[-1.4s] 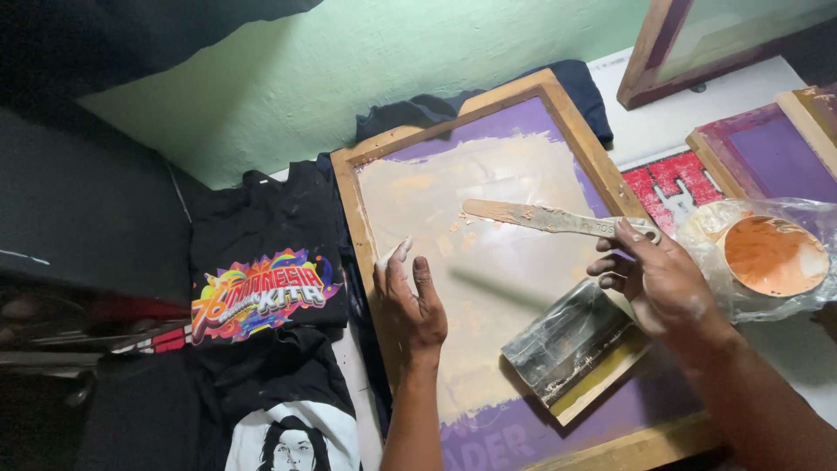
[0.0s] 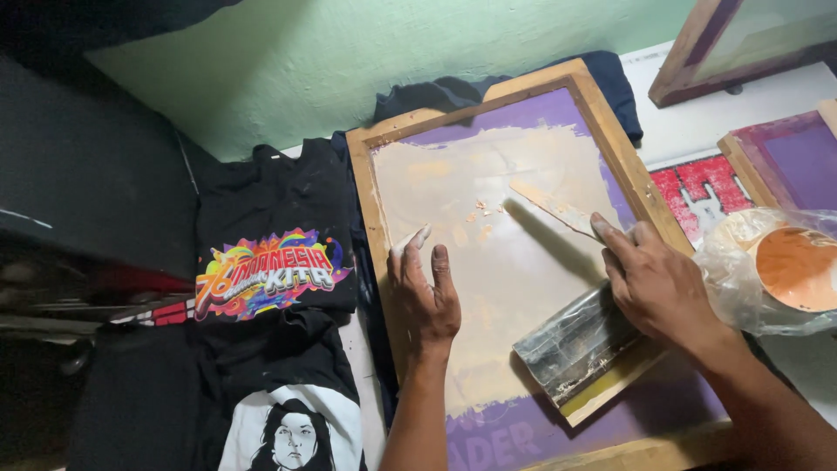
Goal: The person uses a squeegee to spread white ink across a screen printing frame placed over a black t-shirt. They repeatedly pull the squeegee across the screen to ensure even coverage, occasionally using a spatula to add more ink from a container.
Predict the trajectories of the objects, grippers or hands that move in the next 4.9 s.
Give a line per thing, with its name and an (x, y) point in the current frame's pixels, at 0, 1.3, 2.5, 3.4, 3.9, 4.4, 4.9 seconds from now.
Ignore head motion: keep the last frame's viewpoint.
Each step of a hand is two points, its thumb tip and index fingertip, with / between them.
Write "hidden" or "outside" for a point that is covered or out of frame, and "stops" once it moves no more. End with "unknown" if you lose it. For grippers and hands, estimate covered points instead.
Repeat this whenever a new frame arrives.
white ink spatula: (585, 225) (625, 257) outside (818, 143) (794, 118) (797, 129) (797, 129)
plastic-wrapped orange ink container: (787, 271) (787, 271) (777, 277) (716, 133) (707, 135) (713, 143) (713, 143)
left hand: (436, 249)/(427, 229) (440, 251)/(432, 231) (771, 339)/(750, 226) (704, 172)/(700, 72) (726, 181)/(678, 93) (584, 412)/(563, 350) (549, 371)/(530, 326)
right hand: (607, 260)/(596, 219) (655, 311)/(632, 270) outside (706, 193)/(723, 182) (760, 202)/(813, 167) (670, 363)/(675, 322) (611, 325)/(578, 292)

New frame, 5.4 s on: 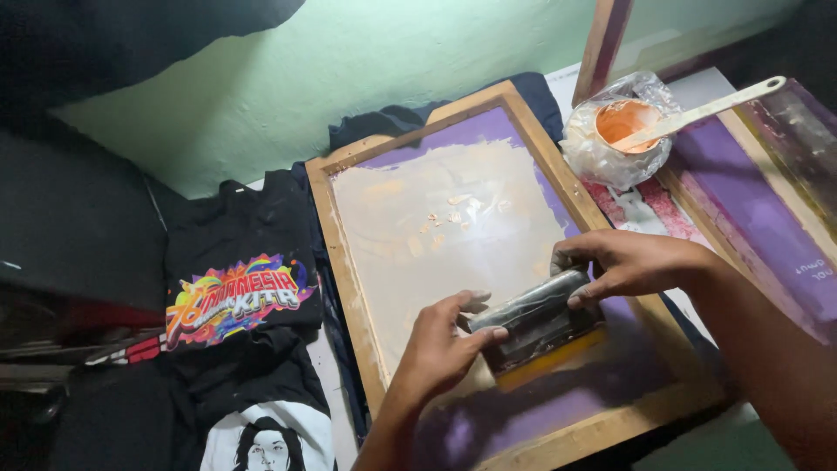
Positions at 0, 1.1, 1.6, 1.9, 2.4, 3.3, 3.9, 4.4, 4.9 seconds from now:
metal squeegee with yellow blade: (538, 327) (433, 202) (417, 201) (388, 211) (419, 259) (416, 276) (439, 188) (473, 231) (516, 275)
left hand: (503, 334)/(494, 298) (415, 214)/(420, 199) (391, 217)/(398, 200) (368, 234)/(376, 214) (394, 280)/(401, 255) (396, 296)/(403, 275) (413, 205)/(424, 185) (449, 246)/(461, 230) (474, 290)/(487, 280)
right hand: (569, 308)/(570, 289) (463, 195)/(461, 192) (445, 194)/(445, 193) (419, 216)/(414, 208) (454, 254)/(453, 252) (457, 269)/(452, 269) (473, 196)/(470, 185) (504, 230)/(502, 231) (559, 269)/(537, 269)

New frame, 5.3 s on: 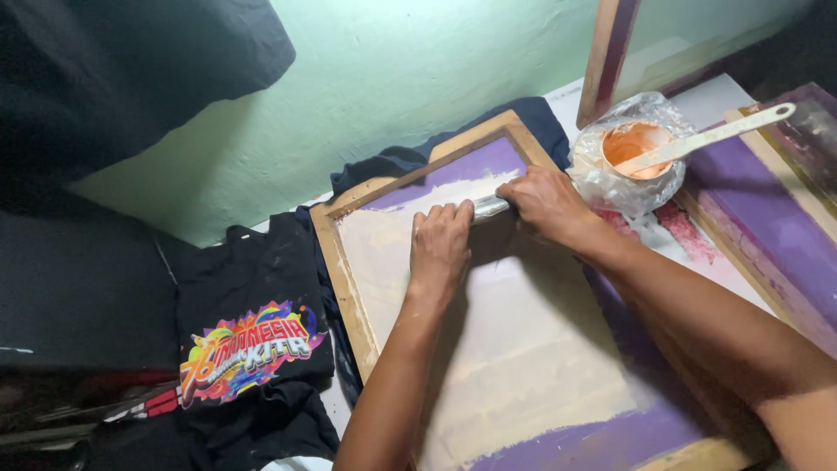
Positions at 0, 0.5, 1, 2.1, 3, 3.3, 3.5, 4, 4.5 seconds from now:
metal squeegee with yellow blade: (487, 212) (554, 342) (416, 214) (380, 234) (446, 360) (373, 236) (364, 223) (378, 255) (439, 380)
left hand: (460, 226)/(471, 212) (543, 358)/(544, 347) (397, 238)/(406, 215) (361, 259)/(365, 232) (415, 387)/(424, 352) (355, 257)/(357, 232) (346, 243)/(346, 218) (359, 274)/(362, 254) (415, 413)/(422, 378)
right hand: (518, 210)/(517, 206) (599, 329)/(583, 334) (451, 209)/(449, 208) (412, 228)/(416, 228) (493, 347)/(488, 349) (415, 239)/(419, 232) (404, 223)/(410, 216) (417, 254)/(423, 243) (488, 372)/(480, 370)

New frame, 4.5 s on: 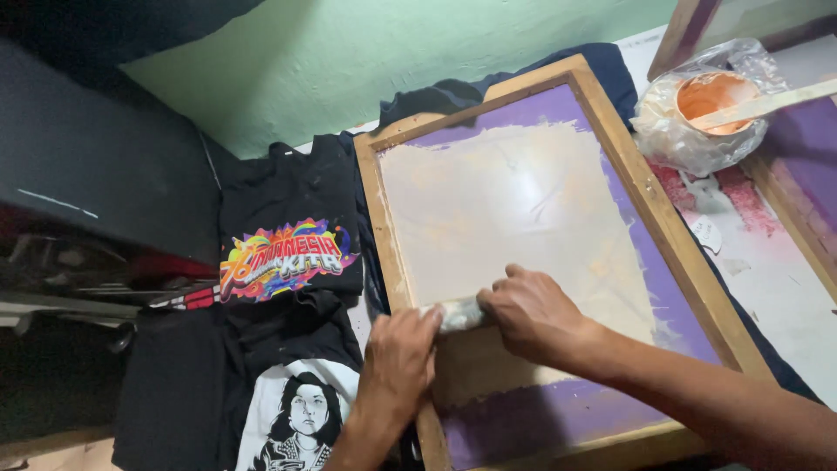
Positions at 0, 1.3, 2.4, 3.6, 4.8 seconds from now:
metal squeegee with yellow blade: (458, 315) (420, 226) (489, 175) (493, 185) (529, 156)
left hand: (430, 343)/(442, 311) (398, 245)/(403, 225) (462, 193)/(472, 175) (458, 203)/(470, 194) (500, 179)/(514, 158)
right hand: (507, 315)/(499, 313) (463, 230)/(470, 228) (519, 178)/(513, 172) (519, 182)/(521, 182) (567, 165)/(547, 149)

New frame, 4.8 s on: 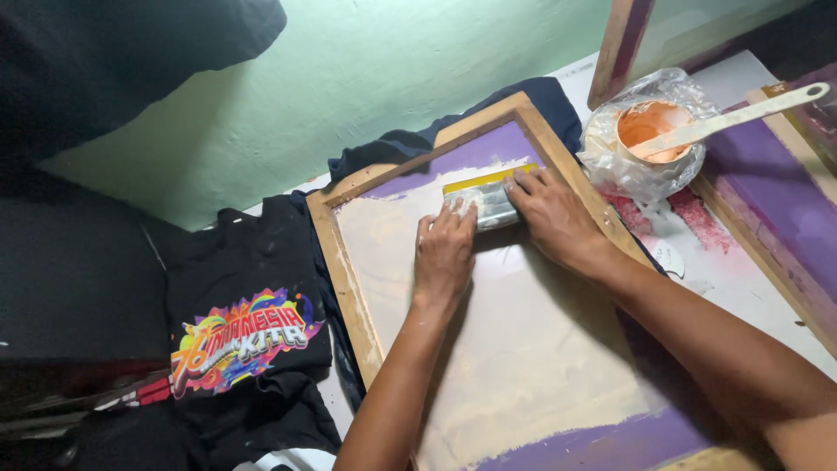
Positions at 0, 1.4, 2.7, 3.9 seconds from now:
metal squeegee with yellow blade: (492, 200) (481, 197) (424, 275) (399, 234)
left hand: (466, 228)/(477, 205) (448, 220)/(463, 200) (404, 314)/(409, 286) (377, 261)/(386, 236)
right hand: (530, 204)/(508, 190) (520, 207)/(517, 192) (464, 267)/(440, 253) (438, 230)/(433, 225)

